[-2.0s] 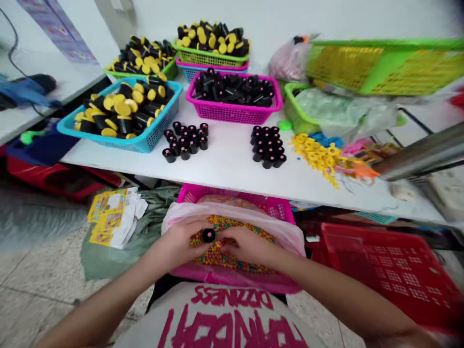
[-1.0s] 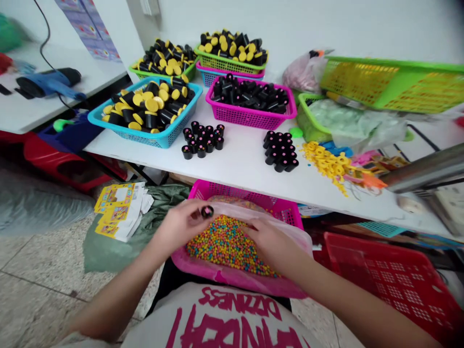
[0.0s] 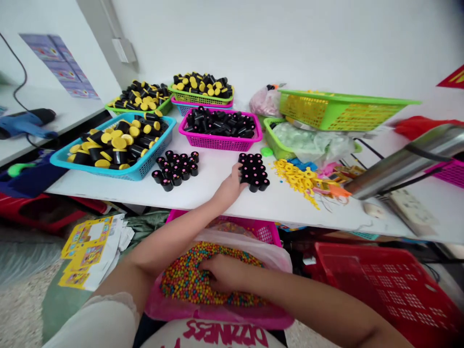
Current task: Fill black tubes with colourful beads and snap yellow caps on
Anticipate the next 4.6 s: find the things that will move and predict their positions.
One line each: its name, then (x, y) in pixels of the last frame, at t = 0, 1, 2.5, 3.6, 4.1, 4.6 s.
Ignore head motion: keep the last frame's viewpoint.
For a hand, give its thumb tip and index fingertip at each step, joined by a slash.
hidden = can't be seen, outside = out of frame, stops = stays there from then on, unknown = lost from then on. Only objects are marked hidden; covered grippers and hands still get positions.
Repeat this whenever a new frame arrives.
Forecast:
black tube with pink dot: (243, 177) (200, 273) hidden hidden hidden hidden
black tube with pink dot: hidden (237, 177) (243, 171) (193, 275) (191, 274) (153, 193)
left hand: (246, 184)/(244, 167) (202, 282)/(206, 268) (246, 176)/(247, 168) (197, 284)/(203, 269) (195, 283)/(204, 266) (165, 195)/(150, 178)
right hand: (211, 284)/(203, 279) (210, 277)/(199, 271) (213, 282)/(205, 278) (208, 278)/(193, 274) (209, 283)/(196, 284) (219, 266)/(213, 270)

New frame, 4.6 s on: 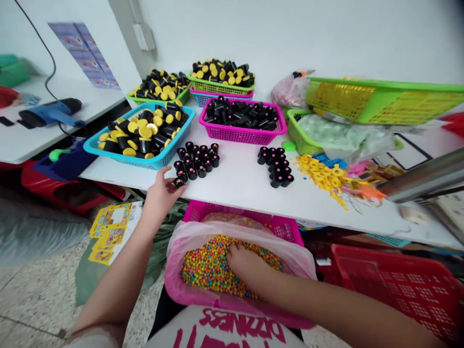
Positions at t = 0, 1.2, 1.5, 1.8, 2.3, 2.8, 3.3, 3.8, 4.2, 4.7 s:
black tube with pink dot: hidden (233, 226) (221, 266) (219, 269) (189, 209) (186, 180) stops
black tube with pink dot: (262, 159) (262, 159) (262, 159) (262, 159) (262, 159) (262, 159) (263, 151) (226, 223) (220, 265) (218, 259)
left hand: (187, 186)/(173, 168) (235, 233)/(240, 222) (220, 274)/(225, 258) (220, 279)/(225, 260) (192, 219)/(190, 202) (191, 183)/(178, 168) (265, 154)/(267, 148) (228, 231)/(238, 218) (219, 273)/(227, 260) (219, 268)/(225, 254)
right hand: (238, 259)/(231, 262) (243, 262)/(233, 256) (235, 265)/(221, 260) (225, 274)/(216, 268) (255, 268)/(245, 272) (227, 273)/(224, 272) (230, 272)/(221, 274) (236, 271)/(225, 264) (234, 261)/(217, 260) (242, 261)/(223, 256)

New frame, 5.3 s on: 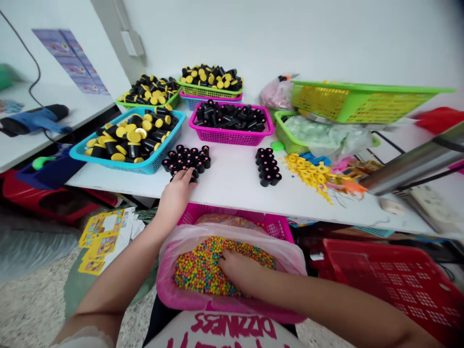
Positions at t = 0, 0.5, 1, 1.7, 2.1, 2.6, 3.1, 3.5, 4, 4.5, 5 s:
black tube with pink dot: (265, 181) (267, 177) (206, 250) (209, 267) (195, 198) (198, 189) (201, 181) stops
black tube with pink dot: hidden hidden (262, 174) (262, 174) (262, 174) (262, 174) (260, 177) (213, 252) (205, 271) (205, 266) (197, 184)
small pink scoop: hidden hidden hidden (216, 260) hidden hidden hidden (220, 269) hidden hidden hidden
left hand: (195, 184)/(192, 169) (271, 182)/(268, 169) (208, 255)/(215, 243) (209, 275)/(215, 259) (197, 204)/(194, 194) (224, 181)/(218, 160) (263, 183)/(265, 171) (213, 257)/(221, 247) (207, 280)/(214, 266) (207, 276)/(213, 257) (201, 189)/(199, 175)
right hand: (230, 269)/(223, 270) (224, 278)/(219, 278) (224, 269)/(215, 260) (220, 271)/(206, 263) (249, 269)/(241, 273) (224, 278)/(221, 278) (230, 276)/(222, 272) (223, 273)/(217, 266) (215, 274)/(203, 270) (230, 266)/(215, 262) (235, 270)/(230, 270)

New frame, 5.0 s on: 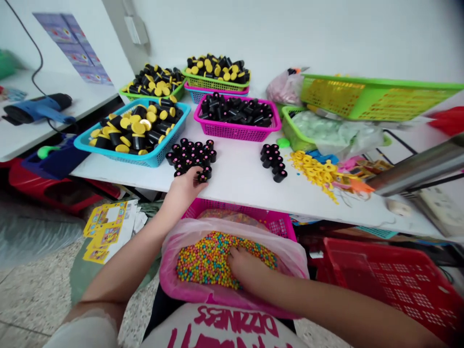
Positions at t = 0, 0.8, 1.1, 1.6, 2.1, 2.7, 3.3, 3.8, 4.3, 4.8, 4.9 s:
black tube with pink dot: (201, 178) (210, 175) (210, 175) (210, 175) (210, 175) (210, 175) hidden hidden hidden hidden hidden
black tube with pink dot: hidden (266, 159) (265, 159) (243, 197) (208, 268) (211, 264) (201, 176) (211, 173) stops
black tube with pink dot: hidden hidden hidden (260, 153) (260, 153) (260, 153) (260, 153) (260, 153) (258, 173) (204, 264) (205, 265)
left hand: (206, 183)/(203, 169) (271, 165)/(269, 154) (268, 164)/(267, 158) (247, 205)/(252, 193) (209, 278)/(216, 264) (213, 273)/(218, 258) (210, 183)/(206, 173) (258, 160)/(257, 147) (260, 182)/(263, 166) (206, 272)/(214, 253) (206, 274)/(213, 257)
right hand: (237, 264)/(231, 263) (230, 266)/(225, 264) (228, 267)/(224, 266) (229, 268)/(222, 266) (221, 264)/(210, 259) (223, 269)/(209, 259) (243, 257)/(233, 259) (231, 265)/(223, 264) (234, 262)/(229, 261) (222, 268)/(216, 260) (221, 266)/(215, 258)

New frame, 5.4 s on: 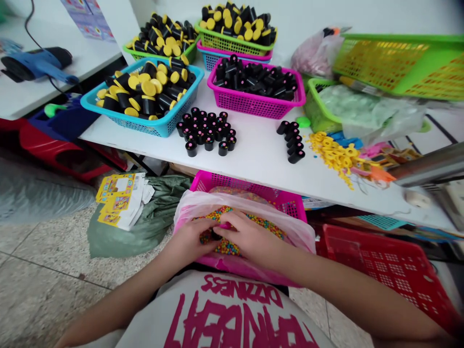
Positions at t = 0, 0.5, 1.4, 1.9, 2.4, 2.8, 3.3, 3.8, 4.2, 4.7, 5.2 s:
black tube with pink dot: (216, 233) (219, 231) (217, 230) (217, 228) (220, 225) (226, 208) (214, 152) hidden hidden hidden hidden
black tube with pink dot: (282, 128) (282, 128) (282, 128) (282, 128) (282, 128) (282, 128) (282, 128) (282, 128) (287, 128) (229, 204) (216, 239)
small pink scoop: (225, 225) (226, 227) (228, 225) (229, 224) (253, 207) (264, 208) hidden hidden hidden hidden hidden
left hand: (217, 241)/(224, 228) (223, 239)/(226, 228) (221, 238)/(225, 225) (222, 237)/(226, 221) (221, 233)/(224, 219) (227, 217)/(231, 201) (219, 154)/(220, 145) (266, 134)/(266, 113) (289, 126)/(287, 124) (232, 209)/(237, 199) (219, 247)/(224, 236)
right hand: (222, 240)/(211, 233) (234, 223)/(218, 223) (225, 230)/(217, 226) (224, 233)/(220, 229) (256, 209)/(252, 202) (264, 210)/(260, 203) (253, 238)/(241, 236) (235, 240)/(233, 239) (238, 236)/(233, 235) (236, 238)/(226, 233) (231, 237)/(214, 234)

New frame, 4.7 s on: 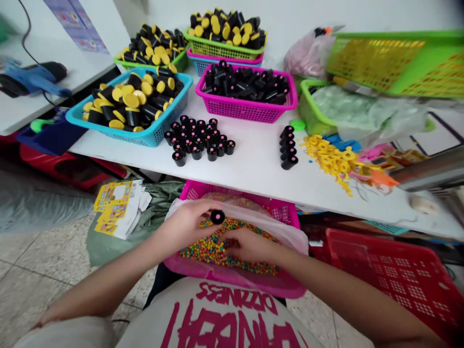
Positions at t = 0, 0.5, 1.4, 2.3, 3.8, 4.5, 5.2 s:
black tube with pink dot: (217, 217) (205, 253) (202, 164) (209, 155) (209, 155) hidden hidden
black tube with pink dot: (287, 163) (287, 163) (287, 163) (289, 160) (201, 230) hidden hidden
black tube with pink dot: hidden hidden hidden hidden (288, 154) (288, 154) (273, 170)
left hand: (217, 223)/(223, 212) (206, 263)/(212, 250) (203, 169)/(198, 142) (293, 165)/(293, 141) (203, 238)/(207, 224) (239, 172)/(239, 155) (275, 177)/(277, 162)
right hand: (226, 252)/(217, 246) (218, 253)/(200, 250) (244, 248)/(234, 250) (232, 246)/(224, 244) (246, 248)/(225, 244) (227, 251)/(221, 249) (224, 254)/(215, 248)

